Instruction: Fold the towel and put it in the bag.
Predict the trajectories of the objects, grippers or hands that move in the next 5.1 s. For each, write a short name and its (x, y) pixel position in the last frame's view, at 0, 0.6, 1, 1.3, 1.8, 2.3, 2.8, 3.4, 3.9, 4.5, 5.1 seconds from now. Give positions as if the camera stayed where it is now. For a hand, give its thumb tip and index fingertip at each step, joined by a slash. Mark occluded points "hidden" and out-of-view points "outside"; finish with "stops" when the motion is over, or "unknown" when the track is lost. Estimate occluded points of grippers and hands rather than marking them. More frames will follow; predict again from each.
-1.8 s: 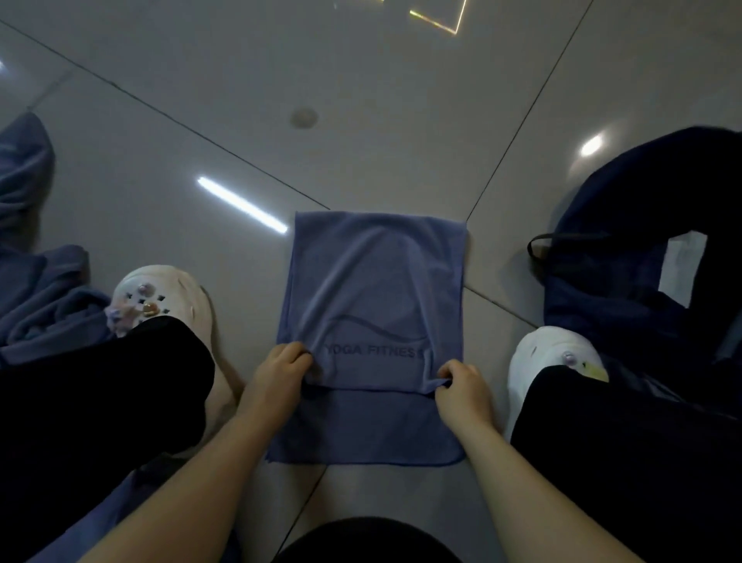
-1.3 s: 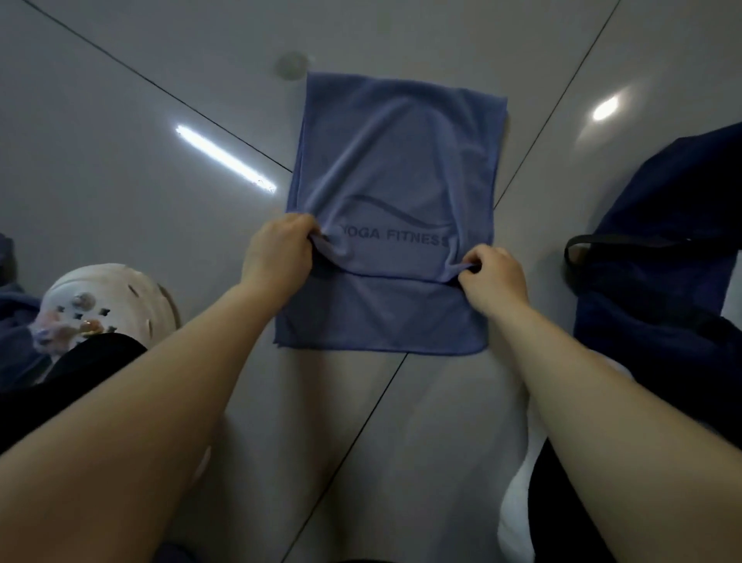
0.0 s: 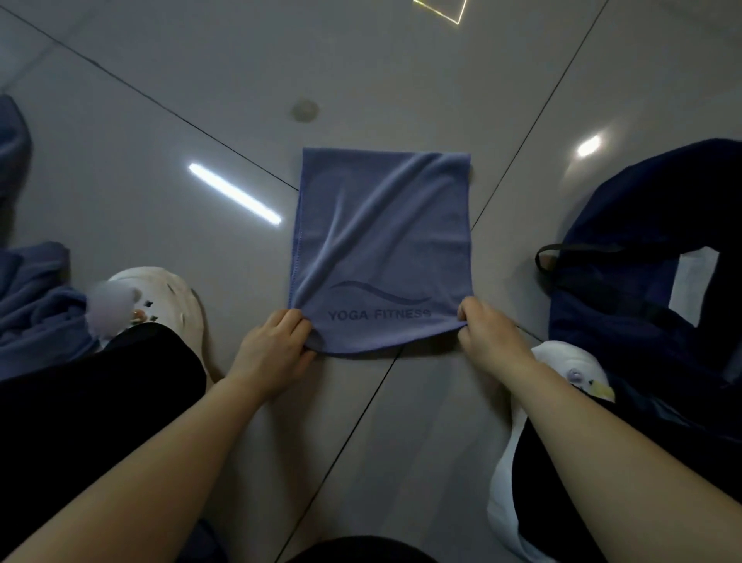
purple-blue yoga fitness towel: (383, 250) (407, 248) (432, 215) (455, 94) outside (483, 125) outside (413, 65) outside outside outside
left hand: (309, 353)/(298, 345) (293, 297)/(302, 289) outside unknown
right hand: (470, 323)/(465, 322) (522, 225)/(513, 227) outside unknown

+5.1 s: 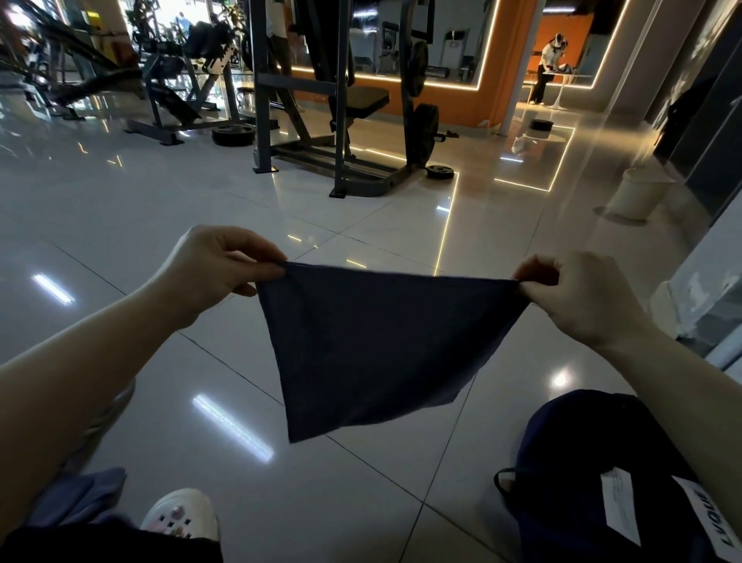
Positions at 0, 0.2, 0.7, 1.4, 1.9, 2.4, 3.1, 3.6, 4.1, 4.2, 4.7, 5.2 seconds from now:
purple-blue yoga fitness towel: (383, 345) (383, 355) (372, 403) (365, 518) (351, 517) (354, 484) (357, 492) (355, 507) (355, 463) (356, 458) stops
left hand: (276, 272)/(282, 261) (273, 279)/(275, 273) (271, 317)/(277, 315) (233, 436)/(237, 427) (294, 421)/(296, 420) (305, 389)/(307, 388) (281, 516)/(291, 504) (267, 551)/(279, 535) (303, 399)/(305, 391) (310, 381)/(312, 375) (351, 447)/(344, 423) (328, 510)/(319, 482)
right hand: (517, 282)/(508, 282) (520, 278)/(512, 277) (501, 322)/(496, 323) (510, 446)/(499, 441) (425, 434)/(422, 433) (424, 406)/(421, 405) (433, 504)/(427, 496) (430, 557)/(423, 541) (423, 403)/(419, 400) (420, 389)/(417, 386) (361, 451)/(372, 430) (369, 504)/(383, 471)

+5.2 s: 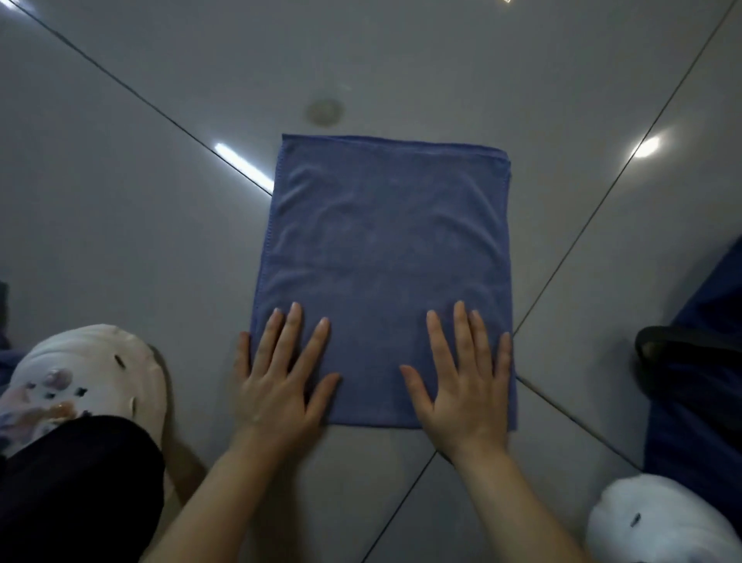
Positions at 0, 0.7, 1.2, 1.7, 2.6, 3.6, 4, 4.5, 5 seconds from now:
purple-blue yoga fitness towel: (387, 282) (392, 304) (391, 309) (384, 349) (393, 372) (392, 384) (393, 379) (397, 380) (394, 387)
left hand: (336, 364)/(321, 317) (320, 192)/(307, 164) (320, 160)/(314, 145) (267, 336)/(273, 324) (284, 429)/(286, 421) (280, 455)/(288, 441) (367, 356)/(356, 305) (373, 365)/(349, 300) (308, 481)/(324, 430)
right hand: (404, 360)/(433, 309) (499, 213)/(498, 194) (476, 164)/(483, 159) (500, 327)/(490, 325) (503, 433)/(495, 422) (516, 477)/(507, 448) (411, 356)/(434, 308) (412, 361)/(465, 296) (494, 507)/(481, 452)

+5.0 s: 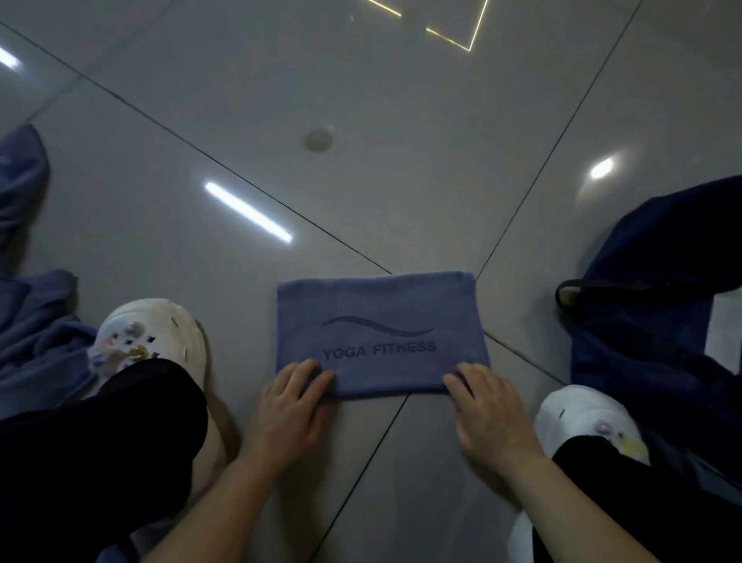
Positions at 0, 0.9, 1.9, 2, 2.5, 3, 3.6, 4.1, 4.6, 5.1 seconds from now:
purple-blue yoga fitness towel: (380, 334) (397, 418) (390, 387) (390, 383) (388, 326) (390, 310) (434, 312) (439, 313) (438, 308) (396, 298)
left hand: (319, 407)/(329, 370) (257, 440)/(289, 413) (378, 423)/(362, 374) (379, 413)/(364, 365) (302, 307)/(282, 306) (347, 274)/(341, 272) (428, 305)/(427, 293) (450, 327)/(439, 289) (408, 316)/(414, 292) (365, 315)/(368, 277)
right hand: (459, 415)/(448, 378) (497, 388)/(477, 384) (418, 382)/(438, 346) (418, 378)/(439, 340) (383, 303)/(397, 272) (380, 284)/(394, 260) (448, 296)/(457, 279) (475, 293)/(486, 277) (433, 306)/(447, 287) (401, 309)/(441, 275)

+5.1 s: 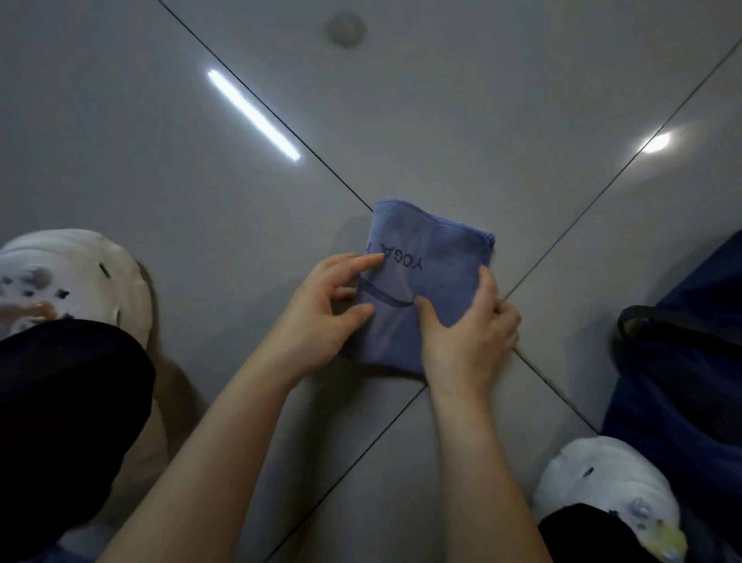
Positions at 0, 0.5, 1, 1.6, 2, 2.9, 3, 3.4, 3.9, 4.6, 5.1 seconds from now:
purple-blue yoga fitness towel: (415, 290) (423, 290) (479, 348) hidden hidden outside outside outside outside outside outside
navy duffel bag: (686, 371) (686, 371) (686, 371) (686, 371) (686, 371) (686, 371) (686, 371) (686, 371) outside outside (741, 378)
left hand: (371, 311)/(385, 258) (384, 314)/(395, 255) (447, 341)/(454, 256) unknown
right hand: (417, 301)/(481, 267) (421, 304)/(489, 246) (456, 377)/(481, 305) unknown

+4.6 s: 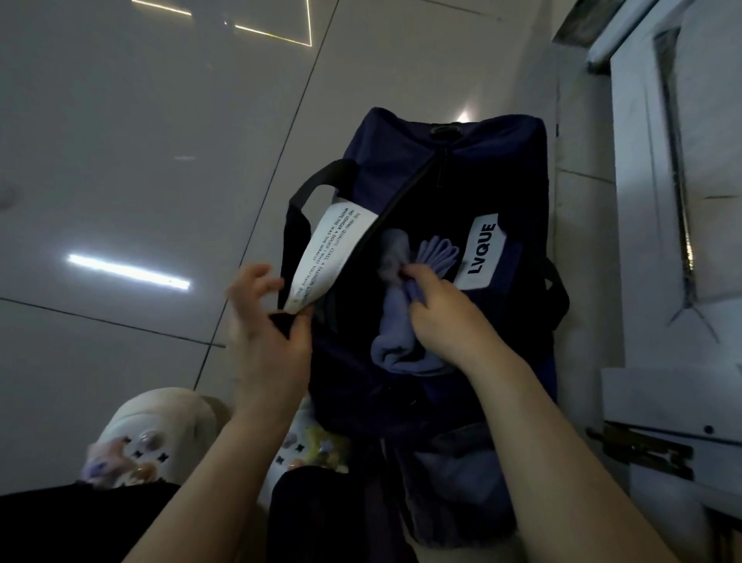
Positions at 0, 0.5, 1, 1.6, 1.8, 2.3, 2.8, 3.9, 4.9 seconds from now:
purple-blue yoga fitness towel: (412, 304) (412, 303) (409, 315) (396, 306) (395, 306) (400, 307) (420, 324) (397, 332) (429, 308)
navy duffel bag: (431, 273) (434, 274) (424, 275) (418, 282) (417, 282) (419, 285) (423, 279) (424, 269) (440, 270)
left hand: (304, 302)/(274, 263) (357, 344)/(334, 273) (346, 354)/(318, 246) (339, 368)/(308, 250) (349, 368)/(315, 246) (356, 367)/(326, 261) (388, 372)/(366, 278) (356, 368)/(352, 291) (399, 321)/(394, 267)
right hand: (407, 291)/(398, 261) (410, 323)/(438, 261) (383, 355)/(364, 352) (371, 363)/(348, 310) (369, 365)/(339, 318) (362, 358)/(352, 310) (443, 399)/(446, 387) (416, 405)/(398, 310) (432, 303)/(428, 273)

